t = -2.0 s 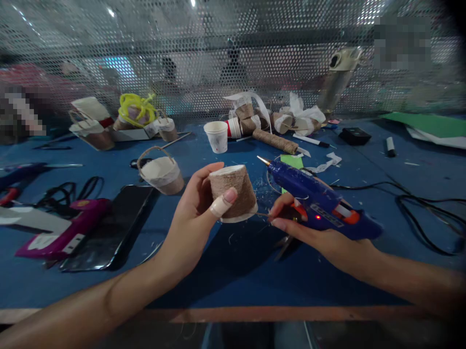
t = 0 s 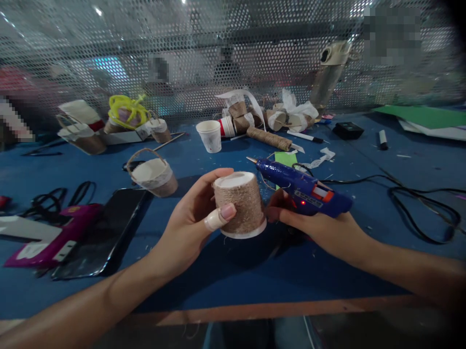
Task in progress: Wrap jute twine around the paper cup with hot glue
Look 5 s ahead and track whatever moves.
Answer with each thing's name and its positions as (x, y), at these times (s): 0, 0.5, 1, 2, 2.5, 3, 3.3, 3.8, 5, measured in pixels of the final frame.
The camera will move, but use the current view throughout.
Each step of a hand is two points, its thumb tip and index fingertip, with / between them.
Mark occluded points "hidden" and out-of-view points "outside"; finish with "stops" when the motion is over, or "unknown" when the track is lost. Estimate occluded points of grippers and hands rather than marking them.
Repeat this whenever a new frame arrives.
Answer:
twine-wrapped paper cup: (241, 205) (222, 188) (215, 194) (211, 199) (215, 199) (211, 197) (213, 202) (211, 200) (220, 200)
blue hot glue gun: (302, 188) (309, 186) (320, 214) (316, 248) (321, 250) (317, 237) (321, 251) (313, 238) (312, 205)
jute twine strand: hidden (258, 201) (257, 217) (258, 177) (258, 177) (258, 177) (258, 177) (258, 177) (255, 226)
left hand: (235, 203)/(231, 175) (206, 175)/(223, 168) (204, 179)/(218, 167) (203, 188)/(212, 161) (204, 185)/(214, 160) (195, 179)/(205, 160) (203, 181)/(214, 171) (197, 179)/(210, 165) (208, 182)/(214, 168)
right hand: (266, 212)/(276, 203) (267, 213)/(279, 201) (277, 225)/(287, 222) (288, 244)/(307, 243) (292, 252)/(308, 245) (289, 236)/(310, 238) (295, 254)/(311, 248) (288, 240)/(308, 240) (269, 234)/(275, 219)

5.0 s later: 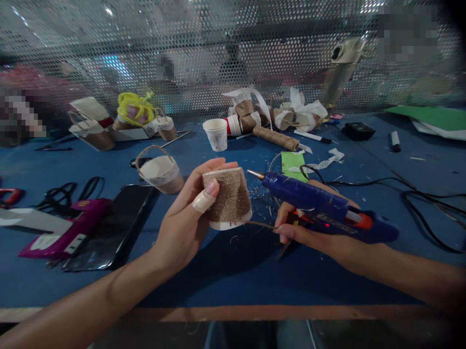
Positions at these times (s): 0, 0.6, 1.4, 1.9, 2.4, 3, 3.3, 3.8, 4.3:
twine-wrapped paper cup: (229, 199) (237, 202) (247, 211) (234, 200) (220, 199) (224, 194) (226, 199) (222, 197) (221, 196)
blue hot glue gun: (324, 207) (325, 192) (320, 196) (323, 202) (326, 201) (330, 201) (350, 212) (340, 215) (325, 236)
jute twine strand: (264, 226) (272, 212) (276, 210) (270, 206) (269, 208) (267, 209) (268, 221) (265, 217) hidden
left hand: (217, 180)/(223, 166) (224, 187)/(229, 168) (230, 197)/(240, 180) (209, 177)/(228, 165) (216, 177)/(227, 168) (215, 173)/(228, 171) (222, 179)/(234, 173) (217, 179)/(225, 167) (214, 180)/(222, 163)
right hand: (277, 234)/(284, 220) (277, 205)/(292, 203) (281, 212)/(293, 202) (283, 215)/(288, 202) unknown

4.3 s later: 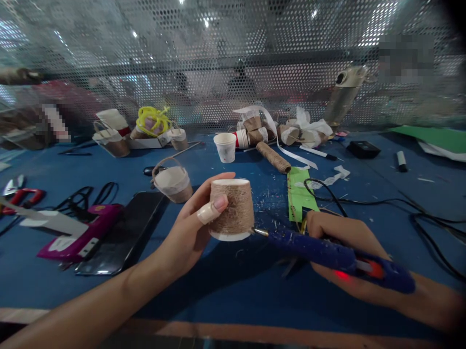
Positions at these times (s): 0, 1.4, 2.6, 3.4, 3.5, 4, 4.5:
twine-wrapped paper cup: (232, 209) (234, 208) (231, 210) (231, 207) (236, 210) (245, 211) (249, 214)
blue hot glue gun: (333, 256) (331, 264) (333, 263) (332, 251) (344, 246) (336, 228) (335, 219)
jute twine strand: hidden hidden (253, 239) (253, 239) (253, 239) (271, 241) (280, 234)
left hand: (228, 194)/(233, 178) (227, 193)/(228, 171) (221, 190)/(230, 175) (221, 186)/(231, 174) (225, 189)/(234, 176) (241, 199)/(240, 182) (243, 202)/(245, 186)
right hand: (308, 251)/(326, 257) (314, 250)/(329, 260) (315, 254)/(330, 256) (310, 246)/(331, 252) (309, 240)/(331, 249) (287, 249)/(293, 237) (289, 231)/(301, 228)

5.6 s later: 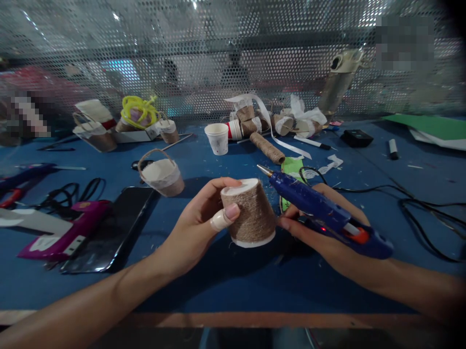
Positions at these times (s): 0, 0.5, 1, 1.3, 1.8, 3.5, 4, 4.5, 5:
twine-wrapped paper cup: (249, 213) (233, 195) (230, 201) (228, 199) (233, 200) (226, 198) (224, 202) stops
blue hot glue gun: (325, 210) (329, 207) (325, 207) (326, 228) (324, 229) (322, 253) (320, 254) (318, 246) (326, 258)
jute twine strand: (277, 219) (271, 210) (268, 214) (264, 225) (266, 225) (275, 210) stops
left hand: (241, 204)/(241, 189) (215, 178)/(232, 173) (223, 182)/(235, 176) (220, 180)/(232, 174) (223, 180)/(234, 175) (224, 189)/(224, 174) (220, 187)/(220, 185) (222, 188)/(224, 179) (223, 190)/(227, 179)
right hand: (281, 223)/(292, 218) (281, 219)/(293, 211) (284, 217)/(291, 211) (282, 233)/(295, 225) (284, 237)/(295, 228) (306, 234)/(317, 241) (304, 233)/(316, 244) (303, 237)/(316, 240) (301, 239)/(315, 243)

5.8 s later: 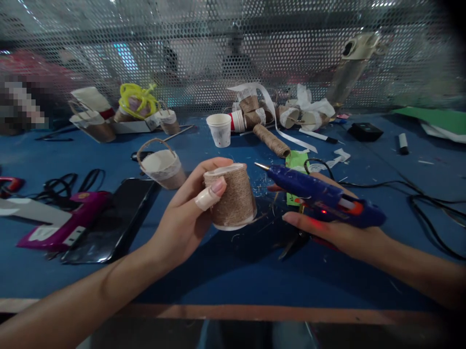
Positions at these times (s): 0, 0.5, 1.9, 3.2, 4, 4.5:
twine-wrapped paper cup: (231, 197) (228, 192) (253, 209) (255, 206) (242, 200) (238, 211)
blue hot glue gun: (322, 197) (323, 202) (326, 182) (327, 181) (322, 192) (314, 181)
jute twine strand: (268, 211) (261, 217) (281, 207) (284, 212) (274, 218) (275, 218)
left hand: (228, 178)/(232, 170) (221, 172)/(223, 166) (242, 198)/(249, 185) (247, 187)/(245, 174) (238, 187)/(243, 174) (218, 193)/(244, 172)
right hand: (285, 219)/(284, 187) (284, 230)/(284, 211) (285, 201)/(293, 204) (284, 216)/(279, 191) (283, 217)/(283, 191) (283, 204)/(286, 183)

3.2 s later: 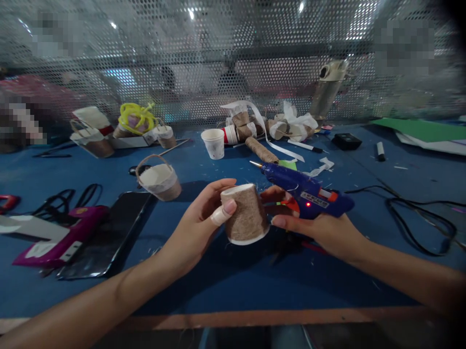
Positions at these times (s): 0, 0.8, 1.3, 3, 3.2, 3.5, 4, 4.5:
twine-wrapped paper cup: (245, 214) (234, 209) (227, 219) (211, 185) (213, 188) (215, 190) stops
blue hot glue gun: (304, 189) (303, 199) (296, 189) (305, 220) (304, 228) (306, 239) (301, 241) (302, 234)
jute twine strand: (270, 218) (263, 225) (264, 224) (254, 186) stops
left hand: (237, 197)/(236, 185) (229, 197)/(234, 185) (208, 204)/(234, 184) (197, 176)/(207, 166) (204, 179)/(208, 168) (211, 182)/(209, 171) (214, 185)/(209, 173) (210, 182)/(211, 170)
right hand: (270, 222)/(266, 200) (270, 223)/(270, 199) (270, 211)/(273, 192) (283, 219)/(300, 229) (286, 229)/(301, 231) (288, 228)/(301, 232) (292, 239)/(301, 233) (290, 235)/(306, 231)

